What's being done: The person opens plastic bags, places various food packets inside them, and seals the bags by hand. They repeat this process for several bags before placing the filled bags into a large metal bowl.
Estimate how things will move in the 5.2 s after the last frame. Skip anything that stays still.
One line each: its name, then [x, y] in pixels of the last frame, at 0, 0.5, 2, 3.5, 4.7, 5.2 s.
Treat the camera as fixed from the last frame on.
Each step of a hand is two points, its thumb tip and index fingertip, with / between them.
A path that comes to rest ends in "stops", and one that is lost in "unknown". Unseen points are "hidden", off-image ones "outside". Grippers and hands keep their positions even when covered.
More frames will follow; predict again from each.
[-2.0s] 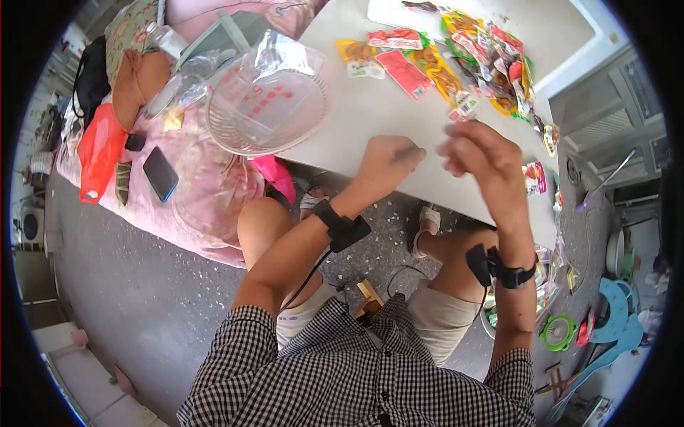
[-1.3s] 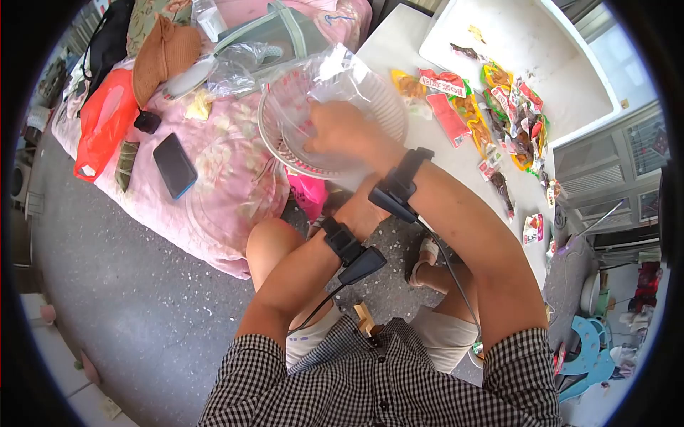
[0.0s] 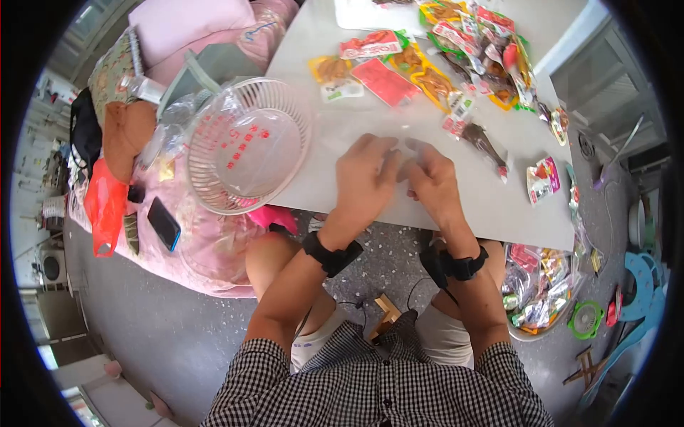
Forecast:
clear zip bag: [363, 133] [365, 145] [374, 146] stops
left hand: [395, 157]/[394, 143] [415, 163]/[412, 156] [423, 191]/[410, 182] [421, 177]/[414, 179] [415, 179]/[404, 178] [417, 179]/[408, 177]
right hand: [408, 164]/[405, 145] [406, 185]/[407, 177] [426, 170]/[427, 176] [427, 165]/[418, 168] stops

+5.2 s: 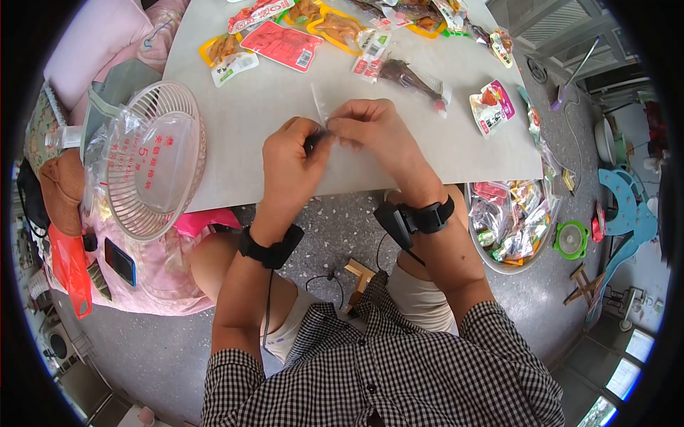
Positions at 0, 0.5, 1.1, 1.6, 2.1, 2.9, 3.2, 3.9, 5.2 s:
clear zip bag: [276, 117] [285, 109] [289, 112] [294, 99] [294, 95] [276, 106] [283, 102] [286, 95] [273, 111]
teal snack pouch: [530, 112] [530, 112] [530, 112] [530, 112] [530, 112] [530, 112] [515, 95] [476, 91] [476, 91]
green snack packet: hidden hidden hidden hidden outside outside outside outside [494, 87]
pink and white snack pouch: [493, 108] [493, 108] [493, 108] [493, 108] [493, 108] [493, 108] [490, 109] [459, 109] [459, 109]
left hand: [329, 139]/[317, 141] [287, 131]/[279, 138] [320, 155]/[321, 134] [297, 141]/[301, 119] [310, 137]/[320, 113] [310, 160]/[317, 138] [316, 153]/[320, 137] [311, 146]/[315, 134] [312, 152]/[312, 146]
right hand: [335, 125]/[331, 129] [349, 118]/[350, 116] [345, 107]/[353, 116] [318, 140]/[325, 146] [326, 134]/[327, 132] [539, 112]/[552, 112] [509, 104]/[519, 96] outside [509, 97]/[505, 97]

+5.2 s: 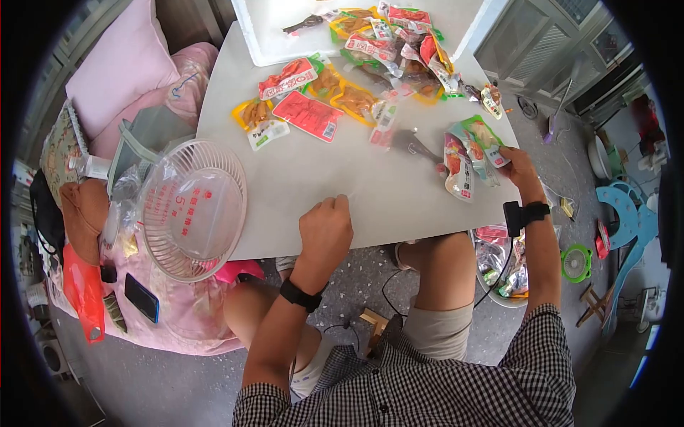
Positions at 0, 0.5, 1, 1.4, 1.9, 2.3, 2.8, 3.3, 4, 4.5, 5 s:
clear zip bag: [308, 177] [308, 176] [308, 176] [303, 181] [311, 183] [326, 194] [314, 187] [303, 183] [305, 182] [312, 185] [312, 182]
yellow snack packet: [358, 102] [358, 102] [358, 102] [360, 103] [373, 212] [365, 209] [311, 183] [303, 179] stops
yellow snack packet: [325, 83] [325, 83] [325, 83] [325, 83] [325, 83] [325, 83] [325, 83] [325, 83] [372, 74] [420, 217] [389, 175]
left hand: [340, 212]/[341, 208] [340, 214]/[342, 210] [339, 215]/[339, 215] [335, 212]/[333, 215] [335, 203]/[333, 201] [356, 216]/[358, 198] [355, 226]/[356, 212] [336, 220]/[339, 204] [336, 214]/[336, 204] [336, 213]/[335, 210] [340, 211]/[339, 210]
right hand: [500, 147]/[496, 147] [509, 159]/[516, 153] [375, 99]/[378, 83] [363, 109]/[377, 96] [378, 217]/[394, 214] [376, 215]/[374, 208] [354, 195]/[343, 184] [353, 88]/[359, 95] [407, 71]/[405, 75] [415, 182]/[416, 175] [399, 196]/[423, 177]

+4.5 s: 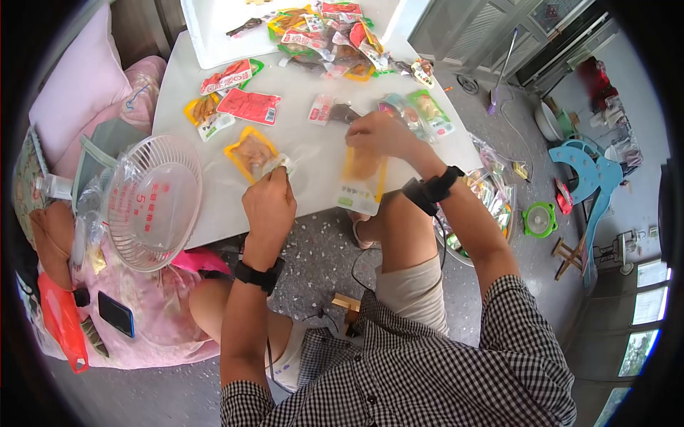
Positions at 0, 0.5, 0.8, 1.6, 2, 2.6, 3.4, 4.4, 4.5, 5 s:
clear zip bag: [259, 157] [259, 154] [256, 156] [256, 166] [243, 170] stops
yellow snack packet: [255, 155] [254, 154] [253, 155] [245, 157] [242, 146] [235, 148] [239, 144] [237, 146] [236, 145] [229, 145]
yellow snack packet: [363, 174] [330, 143] [323, 146] [299, 174] [237, 174] [225, 172] [229, 174] [226, 174] [225, 173] [214, 172]
yellow snack packet: [208, 114] [208, 114] [208, 114] [208, 114] [208, 114] [208, 114] [233, 75] [323, 196] [323, 186] [259, 169]
left hand: [283, 180]/[282, 177] [287, 178]/[286, 177] [287, 183]/[286, 174] [295, 187]/[291, 179] [296, 190]/[295, 170] [289, 195]/[286, 187] [283, 190]/[281, 190] [270, 183]/[270, 174] [270, 184]/[270, 174] [283, 193]/[280, 181]
right hand: [353, 143]/[354, 138] [341, 161]/[361, 141] [336, 152]/[349, 145] [315, 170]/[315, 165] [290, 178]/[287, 180] [231, 132]/[224, 104] [252, 61]/[249, 68] [331, 173]/[328, 179] [331, 169]/[330, 173] [292, 172]/[287, 167]

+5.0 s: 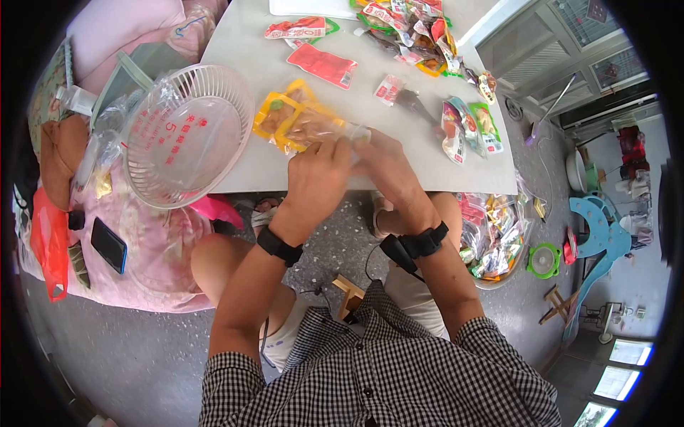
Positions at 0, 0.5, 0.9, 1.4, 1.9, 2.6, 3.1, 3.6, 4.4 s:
clear zip bag: [301, 123] [301, 120] [306, 117] [342, 104] [385, 108] [378, 108] [376, 106] [377, 107] [386, 111]
yellow snack packet: [320, 129] [305, 118] [305, 114] hidden hidden hidden hidden hidden hidden
left hand: [340, 161]/[342, 147] [342, 163]/[345, 145] [330, 148]/[334, 133] [361, 157]/[330, 75] [344, 112]/[346, 95] [322, 79]/[319, 70] [325, 79]/[322, 71] [360, 87]/[356, 75] [363, 88]/[356, 78]
right hand: [360, 142]/[351, 135] [332, 146]/[323, 144] [386, 151]/[381, 139] [374, 66]/[374, 79] [426, 85]/[423, 90] [421, 103]/[411, 77] [424, 87]/[405, 91] [419, 83]/[403, 88] [403, 93]/[402, 91]

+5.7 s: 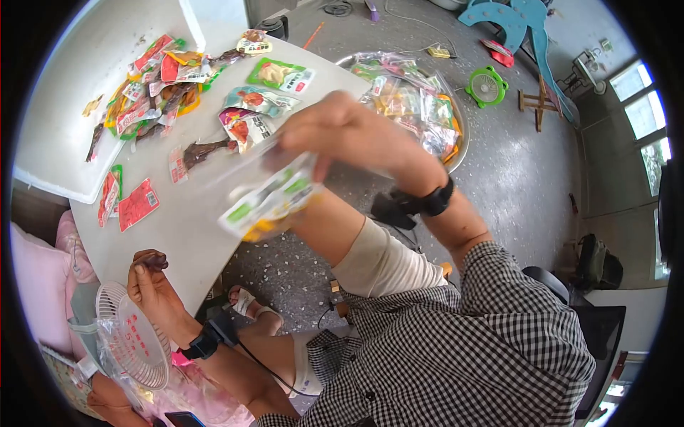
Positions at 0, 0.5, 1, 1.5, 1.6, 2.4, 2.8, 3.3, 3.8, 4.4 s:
clear zip bag: [265, 194] [403, 100] hidden hidden hidden hidden hidden hidden hidden hidden
clear plastic bag with red print: [130, 337] [130, 337] [130, 337] [130, 337] [130, 337] [135, 346] [129, 335] [119, 335] [124, 291] [153, 263]
left hand: [139, 264]/[154, 262] [170, 245]/[184, 246] [169, 252]/[182, 251] [166, 271]/[176, 273] [164, 273]/[175, 279] [172, 281]/[163, 274] [172, 281]/[164, 275] [169, 281]/[162, 277] [131, 297]/[140, 278] [192, 249]/[171, 245]
right hand: [288, 141]/[277, 156] [419, 77]/[419, 78] [385, 133]/[387, 137] [187, 221]/[189, 221] [161, 257]/[162, 253] [153, 328]/[142, 332] [148, 326]/[146, 327] [132, 319]/[129, 322] [147, 238]/[140, 244] [186, 227]/[177, 229]

